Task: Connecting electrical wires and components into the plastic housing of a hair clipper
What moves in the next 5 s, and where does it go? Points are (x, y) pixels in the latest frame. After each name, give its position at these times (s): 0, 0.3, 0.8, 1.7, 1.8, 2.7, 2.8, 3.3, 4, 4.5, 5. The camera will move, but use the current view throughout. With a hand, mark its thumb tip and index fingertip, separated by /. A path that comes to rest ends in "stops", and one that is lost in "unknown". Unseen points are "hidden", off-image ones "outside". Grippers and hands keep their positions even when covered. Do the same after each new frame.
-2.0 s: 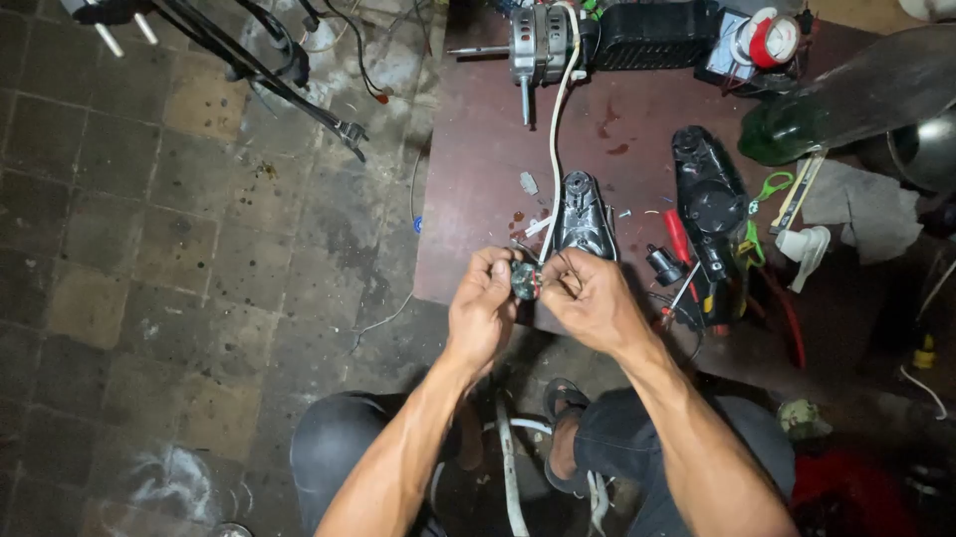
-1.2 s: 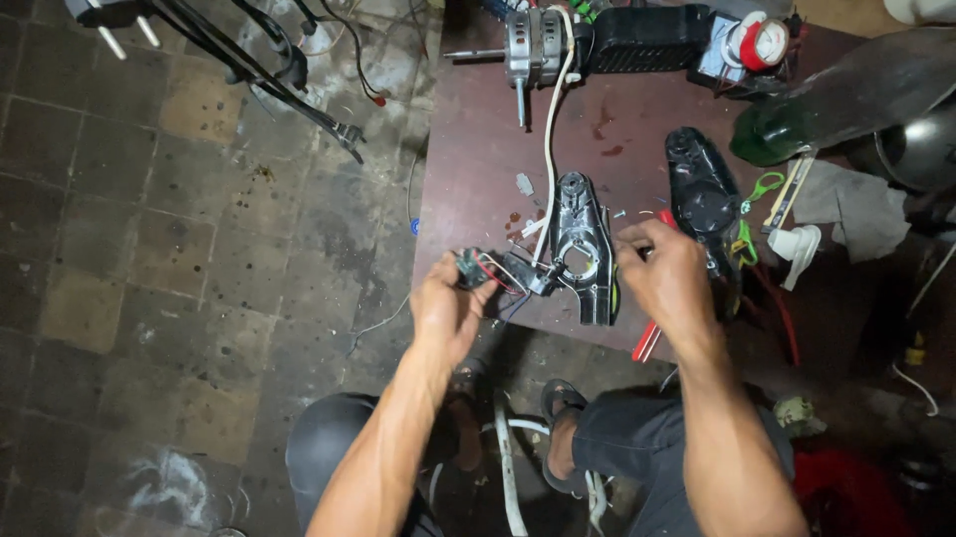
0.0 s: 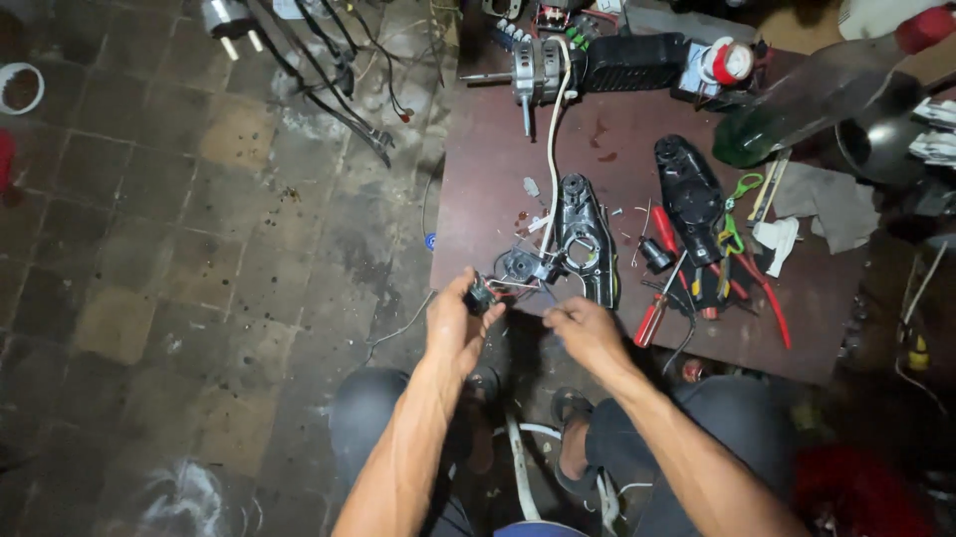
small round rotary switch with wires: (478, 297) (497, 331) (542, 308) (553, 310) (553, 310) (560, 304) (559, 304) (563, 309) (564, 314) (552, 301) (551, 303)
black box capacitor with wires: (520, 265) (538, 280) (549, 275) stops
left hand: (470, 269)/(480, 281) (483, 309)/(491, 319) (534, 301)/(542, 286) (577, 331)/(550, 289) (575, 332)/(550, 292) (569, 322)/(558, 280) (571, 323)/(557, 282) (574, 327)/(562, 296) (574, 333)/(566, 300) (569, 317)/(552, 291) (568, 323)/(553, 297)
right hand: (550, 314)/(548, 315) (605, 335)/(598, 322) (602, 327)/(593, 320) (583, 310)/(572, 310) (582, 310)/(574, 310) (581, 312)/(579, 302) (582, 311)/(578, 301) (580, 311)/(578, 304) (581, 319)/(578, 309) (586, 309)/(577, 305) (577, 309)/(570, 313)

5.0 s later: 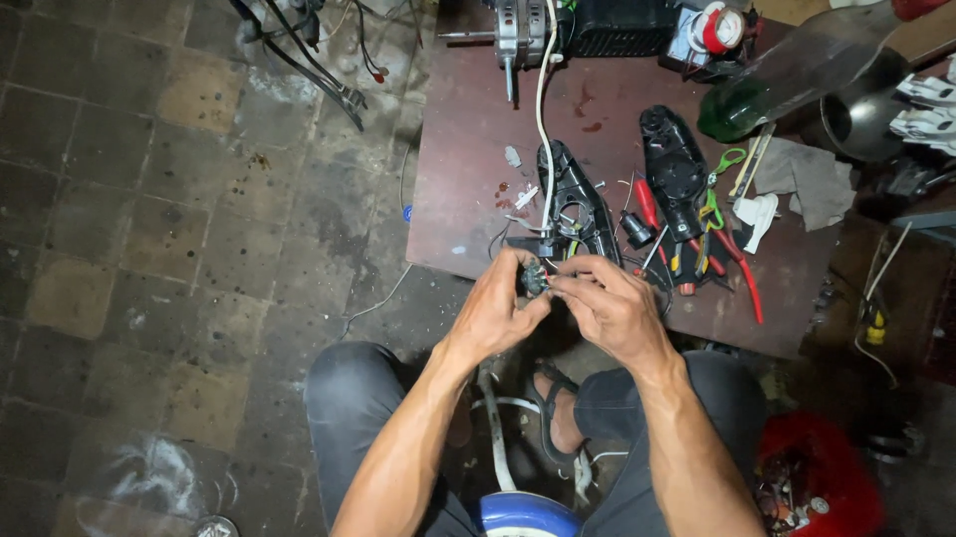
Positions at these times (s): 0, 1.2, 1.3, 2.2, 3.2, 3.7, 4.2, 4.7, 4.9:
small round rotary switch with wires: (532, 277) (528, 278) (529, 280) (534, 282) (523, 276) (520, 271) (517, 270) (524, 273) (515, 267)
left hand: (548, 298)/(534, 271) (542, 302)/(530, 276) (543, 303)/(531, 278) (537, 305)/(532, 271) (535, 295)/(521, 262) (535, 291)/(516, 256) (532, 293)/(516, 259) (531, 295)/(521, 258) (525, 288)/(510, 253)
right hand: (559, 284)/(551, 288) (558, 284)/(550, 286) (555, 285)/(549, 287) (554, 291)/(553, 298) (539, 283)/(543, 283) (545, 290)/(557, 263) (543, 280)/(528, 277) (538, 282)/(538, 287) (549, 276)/(541, 264)

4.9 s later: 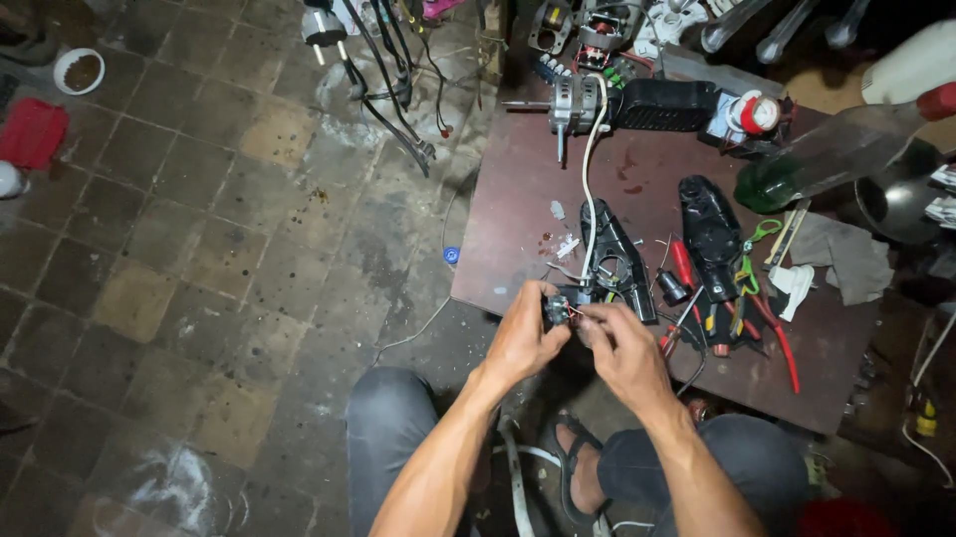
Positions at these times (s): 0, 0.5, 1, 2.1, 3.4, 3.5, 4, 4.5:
right hand: (588, 322)/(581, 310) (583, 323)/(573, 321) (578, 326)/(575, 330) (577, 322)/(577, 324) (577, 332)/(575, 329) (583, 325)/(587, 307) (574, 324)/(579, 325) (578, 327)/(571, 308)

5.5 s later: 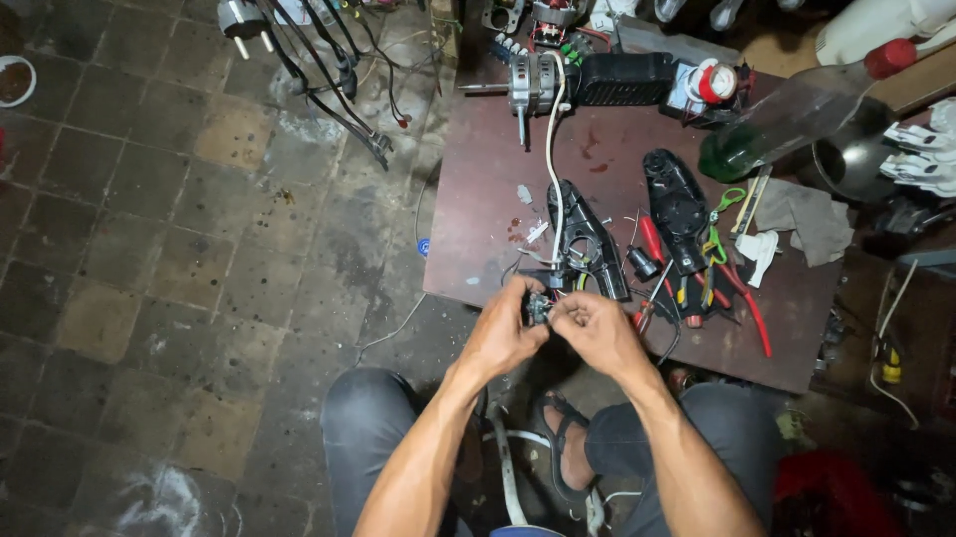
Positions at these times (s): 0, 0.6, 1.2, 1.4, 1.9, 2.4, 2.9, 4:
left hand: (550, 330)/(541, 295) (548, 321)/(529, 290) (533, 318)/(526, 289) (538, 323)/(524, 292) (546, 324)/(534, 289) (538, 324)/(525, 289) (545, 325)/(531, 290) (545, 313)/(522, 290)

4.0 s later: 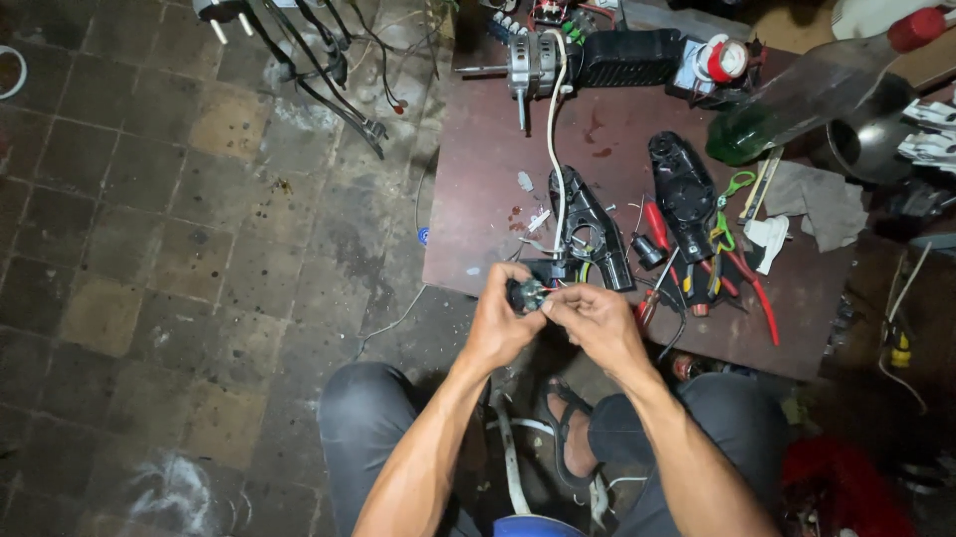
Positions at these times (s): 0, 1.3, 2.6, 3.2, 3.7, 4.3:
small round rotary switch with wires: (526, 295) (526, 300) (527, 299) (530, 301) (536, 305) (540, 314)
left hand: (547, 304)/(523, 280) (552, 305)/(521, 290) (548, 316)/(524, 287) (552, 315)/(527, 288) (541, 324)/(532, 290) (541, 335)/(541, 302)
right hand: (551, 308)/(546, 302) (559, 302)/(560, 301) (550, 306)/(551, 299) (552, 307)/(552, 303) (552, 311)/(557, 306) (552, 328)/(560, 309)

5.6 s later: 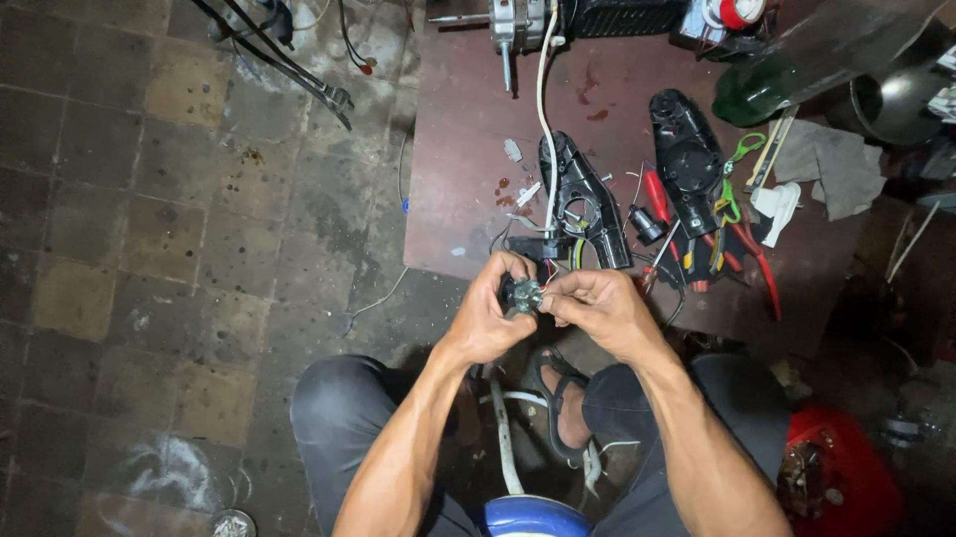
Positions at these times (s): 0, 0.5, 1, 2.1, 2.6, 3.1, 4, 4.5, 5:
small round rotary switch with wires: (521, 295) (522, 297) (522, 297) (520, 296) (522, 296) (521, 297) (469, 272) (465, 267) (477, 282)
left hand: (529, 314)/(520, 280) (529, 317)/(522, 283) (527, 315)/(518, 281) (528, 312)/(519, 281) (531, 313)/(520, 282) (530, 315)/(521, 285) (503, 277)/(475, 270) (489, 260)/(472, 262) (442, 237)/(474, 268)
right hand: (544, 303)/(540, 295) (548, 307)/(543, 296) (548, 307)/(544, 295) (547, 307)/(545, 295) (548, 308)/(546, 294) (550, 310)/(543, 293) (654, 260)/(666, 255) (629, 254)/(637, 238) (627, 248)/(635, 238)

